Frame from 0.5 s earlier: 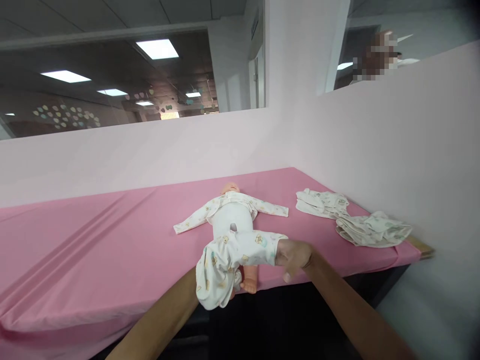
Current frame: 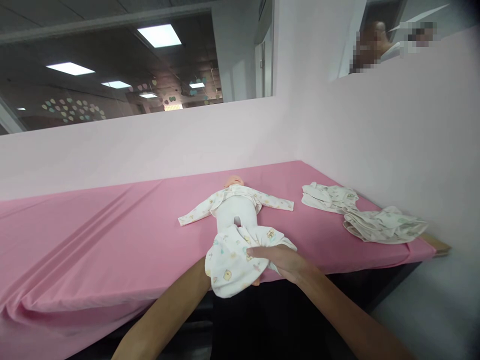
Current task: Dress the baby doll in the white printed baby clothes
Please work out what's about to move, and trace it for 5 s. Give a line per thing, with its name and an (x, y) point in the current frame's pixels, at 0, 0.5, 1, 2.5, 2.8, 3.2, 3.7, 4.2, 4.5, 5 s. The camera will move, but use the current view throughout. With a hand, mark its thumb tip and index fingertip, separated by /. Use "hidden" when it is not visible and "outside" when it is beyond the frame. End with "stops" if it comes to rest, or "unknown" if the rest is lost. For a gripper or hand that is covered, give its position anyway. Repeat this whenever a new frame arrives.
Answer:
white printed baby pants: (239, 257) (248, 252) (245, 263) (246, 293) (255, 281) (268, 279) (261, 269) (263, 258) (267, 256) (265, 259)
right hand: (248, 253)/(249, 271) (271, 234)/(266, 230) (250, 245)/(243, 242) (248, 273)/(251, 285) (270, 264)/(267, 267) (282, 258)/(274, 248) (275, 247)/(261, 241) (277, 249)/(259, 246) (274, 248)/(261, 243) (267, 249)/(271, 258)

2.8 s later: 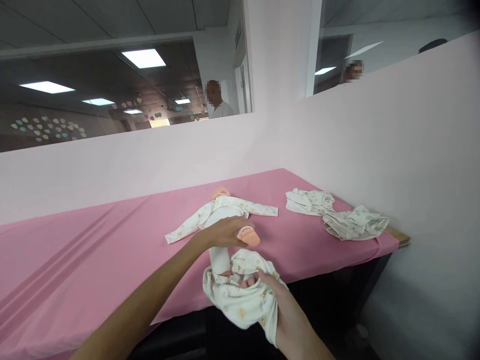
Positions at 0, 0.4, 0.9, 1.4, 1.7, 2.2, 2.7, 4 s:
white printed baby pants: (243, 292) (255, 289) (248, 279) (250, 268) (254, 265) (252, 269) (253, 266) (238, 277)
right hand: (256, 272)/(254, 276) (267, 266)/(260, 257) (260, 255)/(248, 251) (262, 257)/(247, 256) (259, 256)/(248, 253) (253, 258)/(257, 266) (257, 271)/(252, 260) (241, 250)/(235, 252)

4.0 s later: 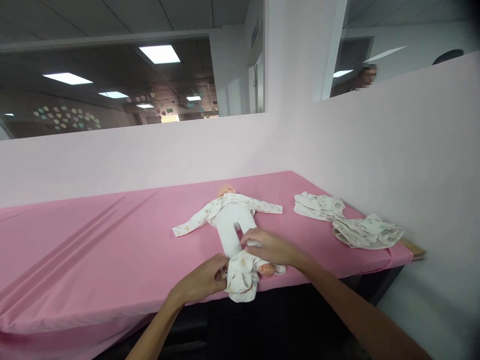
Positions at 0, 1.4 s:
left hand: (233, 283)/(231, 280) (220, 249)/(217, 256)
right hand: (250, 247)/(243, 248) (255, 235)/(261, 244)

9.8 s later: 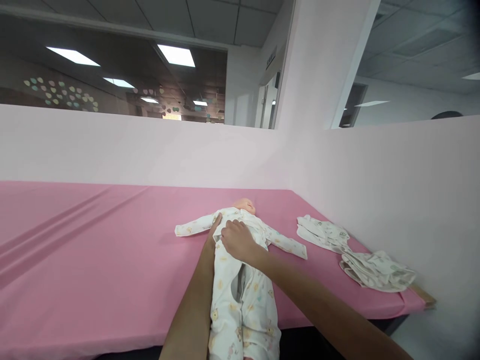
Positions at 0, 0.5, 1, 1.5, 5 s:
right hand: (224, 236)/(226, 241) (216, 242)/(224, 242) (223, 224)/(226, 232) (239, 225)/(240, 232) (263, 243)/(262, 247)

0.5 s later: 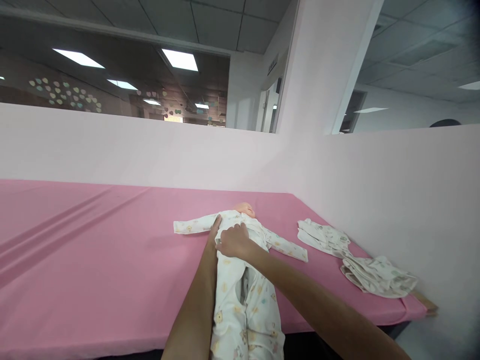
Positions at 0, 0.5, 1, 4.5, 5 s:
right hand: (219, 244)/(226, 244) (225, 226)/(229, 234) (241, 228)/(242, 234) (265, 246)/(264, 250) (267, 242)/(265, 243)

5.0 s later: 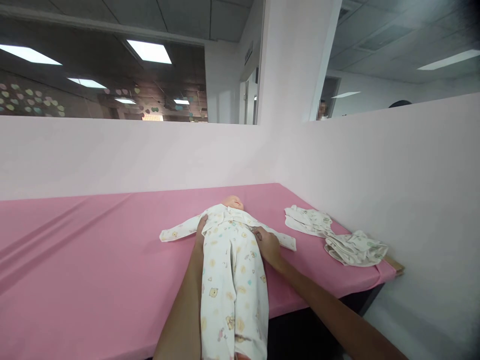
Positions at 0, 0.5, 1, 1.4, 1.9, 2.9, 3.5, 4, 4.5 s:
white printed baby pants: (233, 288) (239, 299) stops
white printed baby shirt: (230, 215) (232, 220) (233, 221) (234, 224) (233, 223) (232, 229) (231, 232) (230, 234) (232, 230)
right hand: (254, 234)/(253, 236) (259, 236)/(260, 241) (260, 230)/(256, 234) (253, 245)/(250, 248) (261, 247)/(264, 254) (247, 242)/(243, 243) (256, 246)/(258, 259) (256, 256)/(260, 267) (247, 248)/(240, 249)

